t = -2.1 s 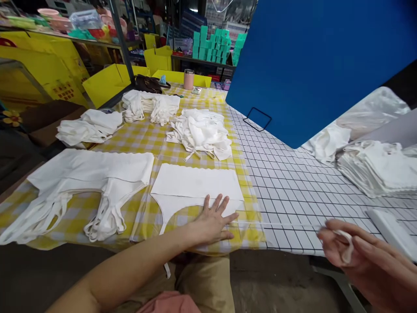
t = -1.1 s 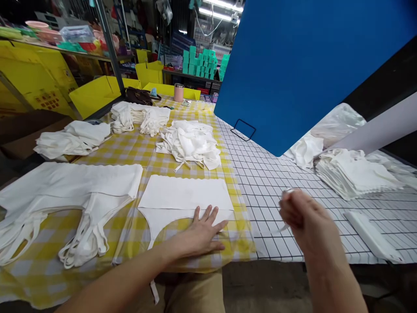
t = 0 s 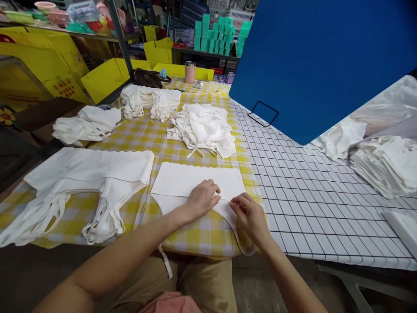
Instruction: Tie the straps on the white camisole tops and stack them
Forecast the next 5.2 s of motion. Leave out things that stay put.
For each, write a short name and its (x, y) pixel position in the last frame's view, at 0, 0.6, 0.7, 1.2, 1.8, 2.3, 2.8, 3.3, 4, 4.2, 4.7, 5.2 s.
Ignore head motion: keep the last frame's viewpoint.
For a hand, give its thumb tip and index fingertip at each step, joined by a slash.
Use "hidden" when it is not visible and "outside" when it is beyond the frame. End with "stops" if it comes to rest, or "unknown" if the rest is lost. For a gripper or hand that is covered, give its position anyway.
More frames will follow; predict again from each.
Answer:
white scalloped camisole top: (195, 187) (195, 186) (195, 185) (196, 185) (196, 184) (196, 184) (199, 185) (201, 188) (193, 192) (189, 192) (188, 188) (186, 188)
left hand: (220, 198)/(221, 199) (218, 193)/(220, 195) (218, 193)/(219, 194) (219, 192)/(219, 196) (219, 192)/(217, 196) (219, 191)/(219, 196) (212, 208)/(220, 199) (198, 202)/(208, 190) (169, 223)/(179, 206) (170, 224)/(178, 207) (170, 224)/(175, 218) (170, 218)/(176, 217)
right hand: (232, 203)/(230, 208) (224, 191)/(224, 193) (223, 191)/(222, 193) (225, 190)/(222, 196) (222, 187)/(219, 192) (226, 190)/(224, 197) (246, 235)/(243, 230) (242, 267)/(246, 259) (173, 288)/(176, 257) (192, 278)/(188, 283) (214, 193)/(214, 197) (206, 188)/(206, 198)

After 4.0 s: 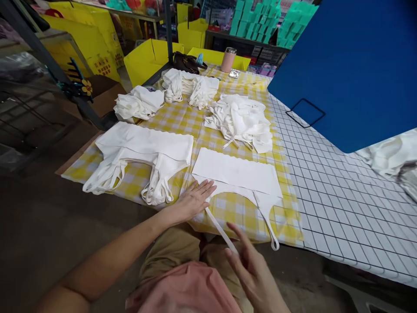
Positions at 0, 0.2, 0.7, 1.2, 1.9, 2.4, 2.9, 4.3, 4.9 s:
left hand: (207, 202)/(216, 189) (208, 203)/(215, 190) (208, 203)/(212, 199) (210, 197)/(215, 198) (224, 188)/(225, 192) (223, 189)/(218, 194) (217, 182)/(220, 183) (217, 172)/(217, 178) (213, 175)/(220, 177)
right hand: (226, 251)/(220, 230) (254, 245)/(244, 249) (271, 180)/(266, 185) (263, 175)/(258, 184) (228, 190)/(229, 201) (225, 193)/(223, 190) (230, 183)/(226, 186) (225, 175)/(222, 178) (236, 179)/(235, 177)

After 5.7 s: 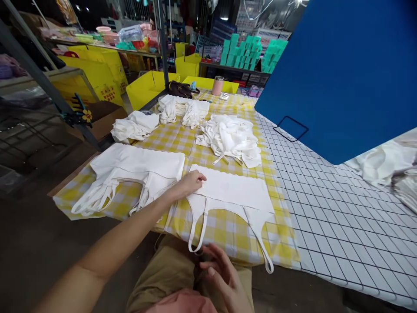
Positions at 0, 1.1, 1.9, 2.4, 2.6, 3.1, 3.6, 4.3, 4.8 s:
white scalloped camisole top: (231, 195) (231, 193) (232, 210) (233, 212) (237, 226) (227, 211) (227, 191) (177, 199) (119, 166)
left hand: (200, 183)/(207, 183) (197, 166)/(196, 165) (181, 210)/(189, 214) (181, 208)/(190, 214) (178, 198)/(186, 202) (191, 177)/(185, 182) (195, 159)/(193, 163) (93, 145)/(100, 147) (82, 139)/(86, 144)

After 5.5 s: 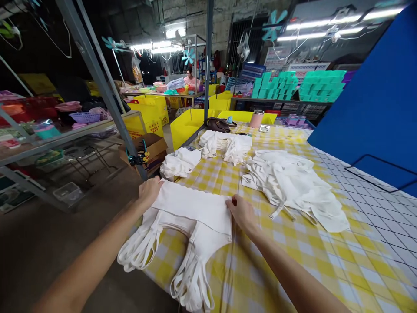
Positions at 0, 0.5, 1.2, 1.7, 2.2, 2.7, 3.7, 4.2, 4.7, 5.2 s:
white scalloped camisole top: hidden (300, 188) (291, 278) (293, 289) (310, 298) (303, 291) outside outside outside outside
left hand: (162, 182)/(158, 183) (202, 235)/(208, 217) (261, 268)/(255, 233) (269, 263)/(263, 259) (264, 257)/(264, 242) (265, 307)/outside (243, 270)/(256, 268) (252, 265)/(257, 259) (254, 253)/(271, 260) (262, 262)/(276, 265)
right hand: (228, 201)/(230, 204) (285, 194)/(294, 190) outside (318, 250)/(318, 257) (358, 253)/(358, 249) outside outside outside outside unknown

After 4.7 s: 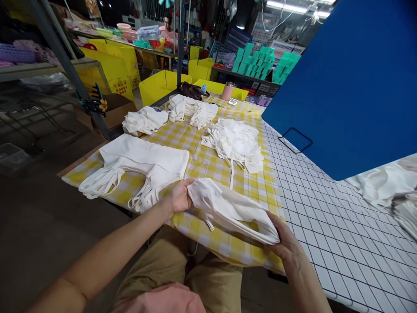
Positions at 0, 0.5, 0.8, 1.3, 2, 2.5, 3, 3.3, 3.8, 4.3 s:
white scalloped camisole top: (231, 211) (232, 210) (232, 210) (229, 211) (226, 215) (234, 207) (241, 193) (233, 203) (233, 203) (229, 210)
left hand: (196, 181)/(205, 183) (198, 183)/(207, 185) (199, 187)/(203, 185) (194, 188)/(198, 182) (182, 194)/(189, 184) (186, 178)/(195, 168) (195, 171)/(205, 167) (192, 177)/(199, 173) (190, 189)/(194, 190) (188, 188)/(191, 182)

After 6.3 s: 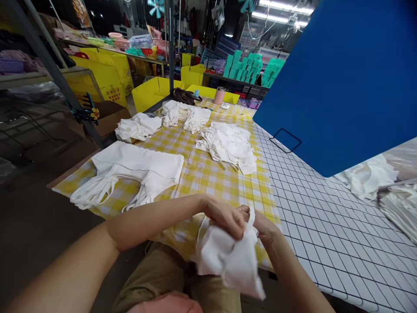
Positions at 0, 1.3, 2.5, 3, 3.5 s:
white scalloped camisole top: (231, 252) (215, 227) (216, 228) (221, 221) (185, 207)
left hand: (248, 216)/(243, 214) (225, 197)/(222, 200) (204, 232)/(204, 236) (193, 214)/(179, 216) (182, 190)/(162, 192)
right hand: (232, 219)/(237, 224) (226, 208)/(231, 217) (226, 197)/(226, 207) (252, 226)/(250, 224) (278, 217)/(281, 227)

